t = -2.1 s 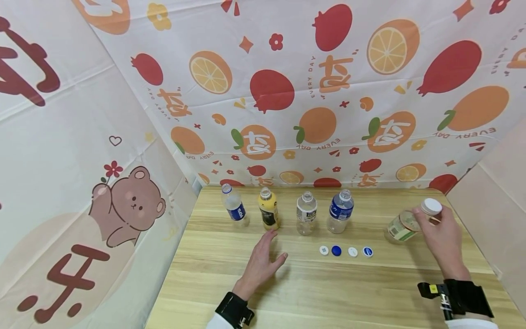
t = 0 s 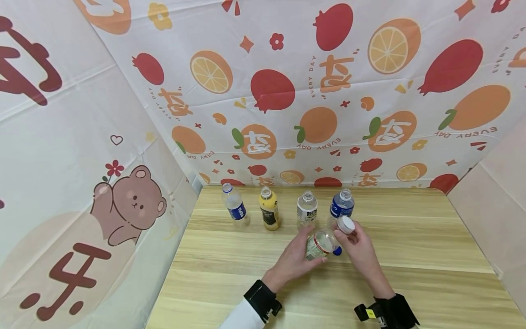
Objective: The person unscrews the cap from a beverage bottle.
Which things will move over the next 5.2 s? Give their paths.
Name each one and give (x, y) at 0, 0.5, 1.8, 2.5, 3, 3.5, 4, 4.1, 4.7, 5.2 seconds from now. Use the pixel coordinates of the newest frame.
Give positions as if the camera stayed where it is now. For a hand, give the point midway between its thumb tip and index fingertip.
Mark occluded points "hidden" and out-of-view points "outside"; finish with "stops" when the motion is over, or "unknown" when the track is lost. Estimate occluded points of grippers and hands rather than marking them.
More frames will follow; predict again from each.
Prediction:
clear bottle with pale green label: (322, 243) (319, 245) (314, 247) (312, 250) stops
large white bottle cap: (346, 225) (340, 229) (336, 235) stops
left hand: (319, 246) (321, 248) (314, 251) (312, 255) (313, 258) (313, 258) (313, 258) (313, 258) (310, 256) (308, 254)
right hand: (338, 230) (331, 233) (333, 234) (330, 236) stops

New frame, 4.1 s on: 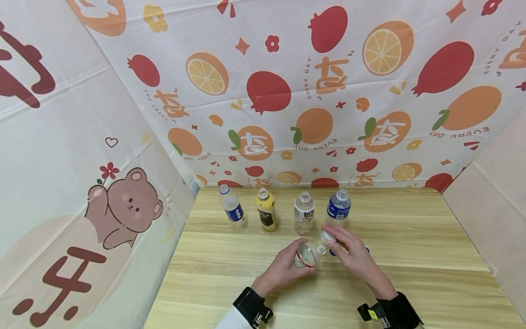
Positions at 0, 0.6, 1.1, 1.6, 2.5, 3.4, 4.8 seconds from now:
clear bottle with pale green label: (309, 253) (308, 250) (307, 250) (308, 250) (307, 250) (308, 249) (297, 247)
large white bottle cap: (328, 237) (329, 237) (329, 237) (329, 236) (330, 236) (330, 237) (377, 235)
left hand: (310, 259) (307, 257) (306, 255) (306, 254) (306, 254) (306, 254) (297, 250)
right hand: (325, 239) (325, 236) (325, 237) (326, 236) (325, 236) (325, 238) (374, 236)

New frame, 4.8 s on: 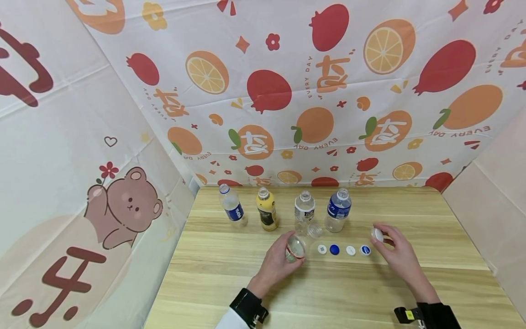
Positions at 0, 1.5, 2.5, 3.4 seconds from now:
large white bottle cap: (377, 235) (379, 250) stops
right hand: (375, 235) (378, 252) (382, 248) (383, 240)

